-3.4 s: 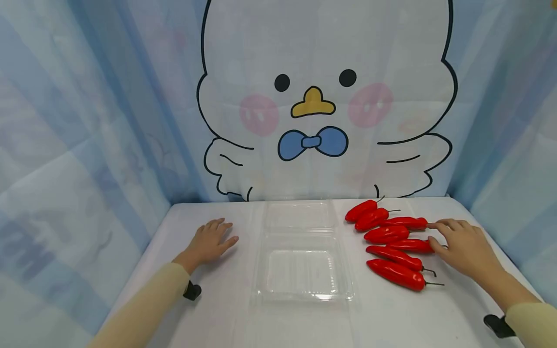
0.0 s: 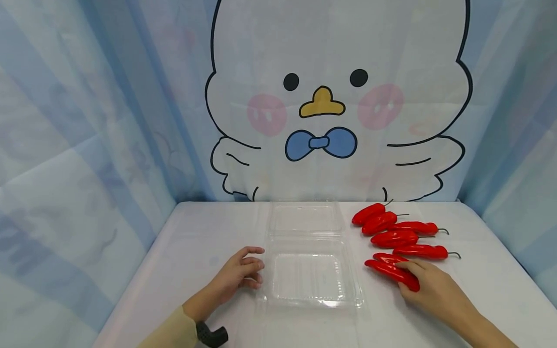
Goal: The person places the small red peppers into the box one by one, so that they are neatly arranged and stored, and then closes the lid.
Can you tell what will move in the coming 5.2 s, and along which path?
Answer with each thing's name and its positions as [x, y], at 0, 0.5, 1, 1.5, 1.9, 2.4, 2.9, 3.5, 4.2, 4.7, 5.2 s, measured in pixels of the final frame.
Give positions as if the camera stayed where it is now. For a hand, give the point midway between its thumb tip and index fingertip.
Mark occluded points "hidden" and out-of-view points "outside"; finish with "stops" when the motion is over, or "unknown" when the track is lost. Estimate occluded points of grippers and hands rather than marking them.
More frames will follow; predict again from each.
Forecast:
red chili pepper: [393, 273] [392, 266] [388, 262] [378, 264] [367, 269] [353, 270] [337, 271] [324, 278] [319, 288] [309, 292] [302, 294]
right hand: [398, 278] [396, 271] [392, 267] [382, 270] [372, 273] [357, 274] [342, 274] [330, 280] [324, 283] [314, 284] [308, 288]

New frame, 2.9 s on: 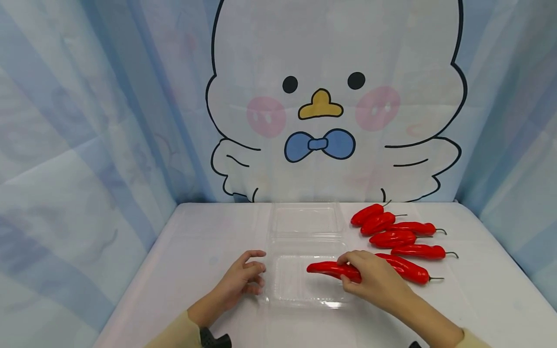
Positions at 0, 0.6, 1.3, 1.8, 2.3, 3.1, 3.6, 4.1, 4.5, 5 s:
red chili pepper: [336, 270] [324, 277] [318, 287] [309, 291] [301, 293] stops
right hand: [340, 273] [329, 279] [323, 282] [314, 283] [307, 287] [309, 284] [312, 279] [321, 269] [330, 268] [349, 266]

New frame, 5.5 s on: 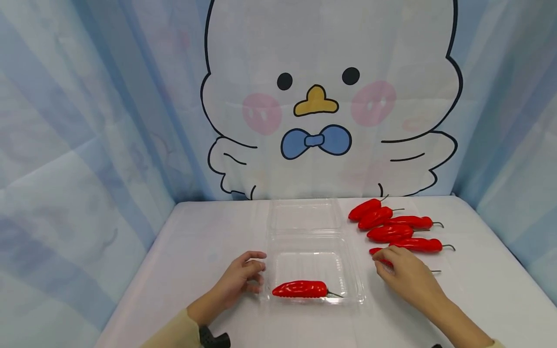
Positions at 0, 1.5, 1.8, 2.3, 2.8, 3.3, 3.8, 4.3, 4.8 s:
red chili pepper: [381, 254] [394, 253] [394, 252] [398, 253] [394, 253] [384, 248] [374, 245] [361, 246] [351, 249]
right hand: [375, 263] [400, 258] [401, 255] [406, 251] [405, 252] [398, 248] [390, 245] [373, 243] [362, 245]

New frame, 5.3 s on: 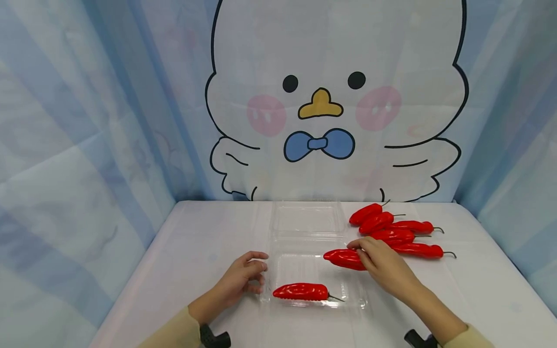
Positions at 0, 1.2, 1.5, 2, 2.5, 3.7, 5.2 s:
red chili pepper: [350, 259] [327, 264] [320, 268] [312, 272] [305, 275] [299, 278] [302, 278]
right hand: [353, 251] [329, 255] [322, 258] [314, 262] [307, 264] [302, 270] [340, 243]

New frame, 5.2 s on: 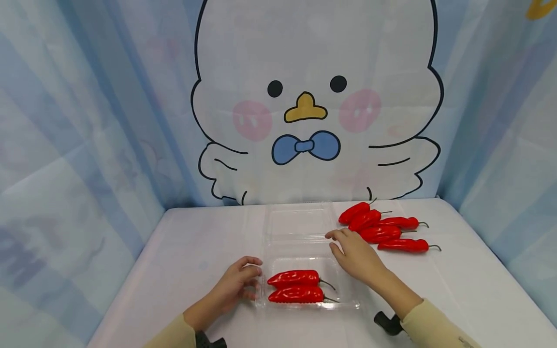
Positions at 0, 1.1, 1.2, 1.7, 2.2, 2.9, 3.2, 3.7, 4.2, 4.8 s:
red chili pepper: [404, 246] [404, 246] [404, 246] [403, 245] [402, 247] [402, 249] [399, 250] [380, 244] [351, 247] [335, 254]
right hand: [329, 242] [389, 244] [392, 244] [403, 245] [405, 244] [406, 244] [403, 245] [380, 239] [355, 243] [337, 248]

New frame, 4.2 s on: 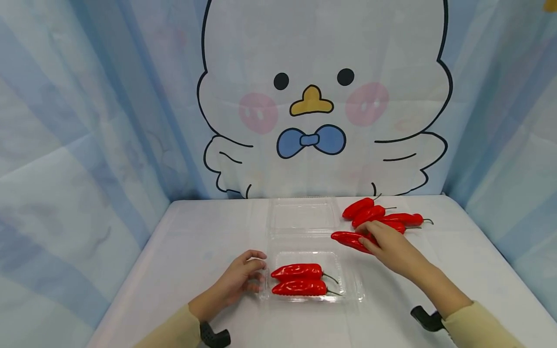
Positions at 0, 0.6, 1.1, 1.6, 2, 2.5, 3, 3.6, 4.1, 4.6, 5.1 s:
red chili pepper: [355, 241] [338, 248] [326, 250] [318, 256] [314, 257] [305, 257] [296, 255] stops
right hand: [359, 238] [341, 243] [327, 245] [321, 250] [315, 251] [306, 251] [299, 252] [299, 253] [304, 251] [311, 246] [330, 234]

